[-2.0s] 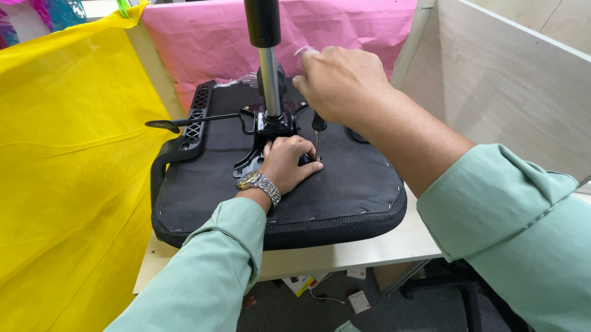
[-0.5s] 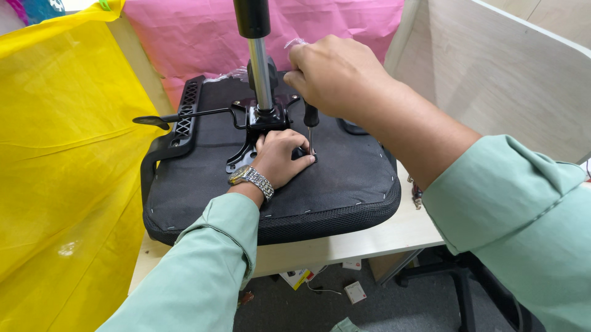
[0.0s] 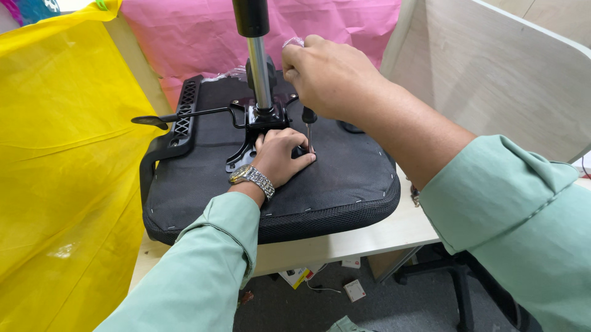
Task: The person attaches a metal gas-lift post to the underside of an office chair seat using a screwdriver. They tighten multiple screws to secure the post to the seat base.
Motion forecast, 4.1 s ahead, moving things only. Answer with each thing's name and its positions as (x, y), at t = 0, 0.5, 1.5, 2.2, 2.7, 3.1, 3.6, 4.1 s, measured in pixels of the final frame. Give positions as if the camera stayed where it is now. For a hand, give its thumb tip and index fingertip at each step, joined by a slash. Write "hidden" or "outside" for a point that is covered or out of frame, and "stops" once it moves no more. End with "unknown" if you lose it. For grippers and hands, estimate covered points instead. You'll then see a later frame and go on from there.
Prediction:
right hand: (288, 72)/(294, 67) (294, 76)/(295, 68) (290, 73)/(299, 61) (283, 78)/(281, 73) (302, 75)/(290, 71) (288, 76)/(307, 69) (289, 77)/(302, 63) (324, 87)/(315, 90)

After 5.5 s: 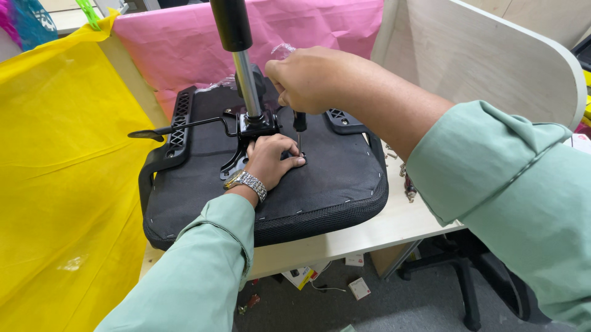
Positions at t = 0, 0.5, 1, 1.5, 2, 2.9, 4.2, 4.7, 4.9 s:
black-handled screwdriver: (300, 119) (290, 120) (362, 162) (420, 196) (417, 203) (421, 208) (436, 208) hidden hidden
black office chair seat with gas-lift post: (261, 153) (261, 153) (261, 153) (266, 154) (265, 154) (263, 156) (290, 146) stops
left hand: (302, 163)/(297, 160) (301, 164)/(297, 159) (289, 169)/(291, 159) (218, 180)/(216, 169) (228, 178)/(224, 175) (239, 168)/(230, 171) (397, 149)/(391, 147) (398, 141)/(387, 146) (398, 140)/(388, 144)
right hand: (284, 102)/(288, 89) (280, 87)/(281, 82) (284, 124)/(281, 120) (361, 166)/(381, 181) (368, 163)/(383, 182) (369, 163)/(383, 185) (399, 181)/(401, 184) (400, 170)/(398, 159) (391, 169)/(390, 170)

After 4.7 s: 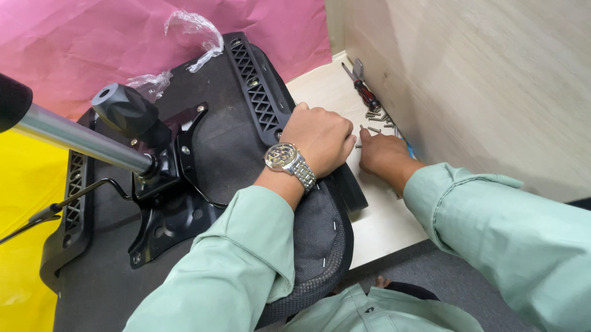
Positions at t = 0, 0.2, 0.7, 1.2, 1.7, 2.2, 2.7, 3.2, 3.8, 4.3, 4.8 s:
black-handled screwdriver: hidden hidden hidden hidden (290, 204) (289, 208) (275, 167) (310, 174) hidden hidden (361, 166)
silver screw: hidden hidden hidden (288, 121) (206, 163) (196, 180) (199, 196) (206, 187) (213, 178) (226, 175) hidden
left hand: (351, 138)/(338, 144) (351, 136)/(339, 142) (350, 131)/(340, 133) (270, 148)/(265, 134) (222, 171)/(221, 166) (197, 178)/(204, 158) (206, 188)/(198, 170) (215, 163)/(213, 159) (208, 187)/(205, 178) (218, 174)/(216, 168) (184, 142)/(192, 140)
right hand: (370, 152)/(368, 134) (361, 149)/(361, 146) (345, 136)/(353, 143) (290, 125)/(297, 113) (200, 166)/(214, 164) (199, 178)/(207, 174) (200, 200)/(208, 187) (213, 195)/(218, 190) (221, 181)/(232, 176) (241, 167)/(274, 138) (262, 145)/(290, 129)

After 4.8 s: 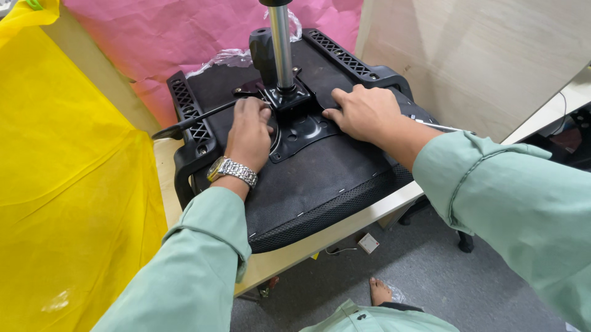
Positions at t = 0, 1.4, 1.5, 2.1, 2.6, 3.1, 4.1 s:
black-handled screwdriver: (406, 120) hidden hidden (367, 133) hidden hidden (357, 127)
left hand: (269, 111)/(270, 112) (284, 150)/(281, 147) (283, 154)/(279, 148) (280, 154)/(264, 146) (280, 154)/(268, 147) (280, 154)/(271, 145) (271, 152)/(275, 149)
right hand: (326, 114)/(343, 104) (289, 143)/(292, 139) (287, 147)/(286, 142) (277, 148)/(278, 142) (277, 147)/(276, 142) (277, 141)/(284, 139) (278, 156)/(272, 150)

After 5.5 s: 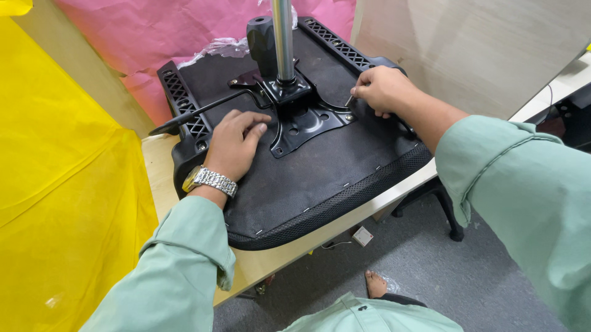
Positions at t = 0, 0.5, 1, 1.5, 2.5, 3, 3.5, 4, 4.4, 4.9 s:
black-handled screwdriver: (406, 128) (351, 133) (275, 136) (247, 153) (144, 163) (197, 178) (171, 180) (147, 210) (151, 150) (126, 191)
silver screw: (349, 101) (272, 118) hidden hidden hidden hidden hidden hidden hidden hidden
left hand: (266, 126)/(269, 115) (282, 119)/(281, 121) (243, 104)/(264, 102) (219, 100)/(220, 116) (196, 161)/(173, 154) (202, 163)/(181, 150) (207, 160)/(182, 153) (213, 161)/(185, 154) (204, 164)/(178, 152) (201, 162)/(182, 160)
right hand: (354, 91)/(358, 97) (278, 112)/(287, 117) (248, 109)/(236, 60) (251, 161)/(243, 146) (117, 176)/(133, 167) (156, 198)/(172, 177) (140, 197)/(166, 189) (114, 230)/(148, 216) (118, 160)/(144, 156) (97, 202)/(129, 199)

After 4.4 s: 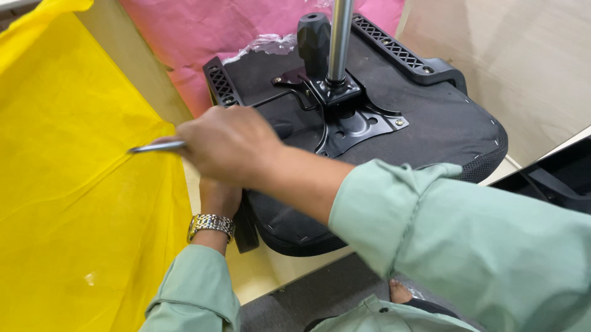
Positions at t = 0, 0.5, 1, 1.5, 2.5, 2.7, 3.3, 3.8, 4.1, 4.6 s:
black-handled screwdriver: (203, 143) (180, 183) (195, 191) (178, 180) (262, 157) (265, 159) (337, 111) (357, 107) (344, 122) (340, 129)
silver screw: hidden hidden hidden hidden hidden hidden (283, 100) (314, 126) (322, 142) hidden
left hand: (244, 159)/(220, 147) (239, 158)/(222, 155) (249, 156)/(223, 156) (242, 158)/(223, 156) (238, 162)/(218, 165) (232, 155)/(211, 160) (277, 101)/(295, 99) (307, 117)/(295, 85) (320, 156)/(318, 135) (315, 153)/(311, 136)
right hand: (174, 152)/(196, 149) (155, 192)/(182, 191) (175, 199)/(199, 194) (152, 192)/(183, 187) (232, 168)/(248, 170) (237, 168)/(255, 170) (286, 103)/(286, 101) (324, 127)/(322, 123) (332, 141)/(333, 134) (325, 158)/(319, 145)

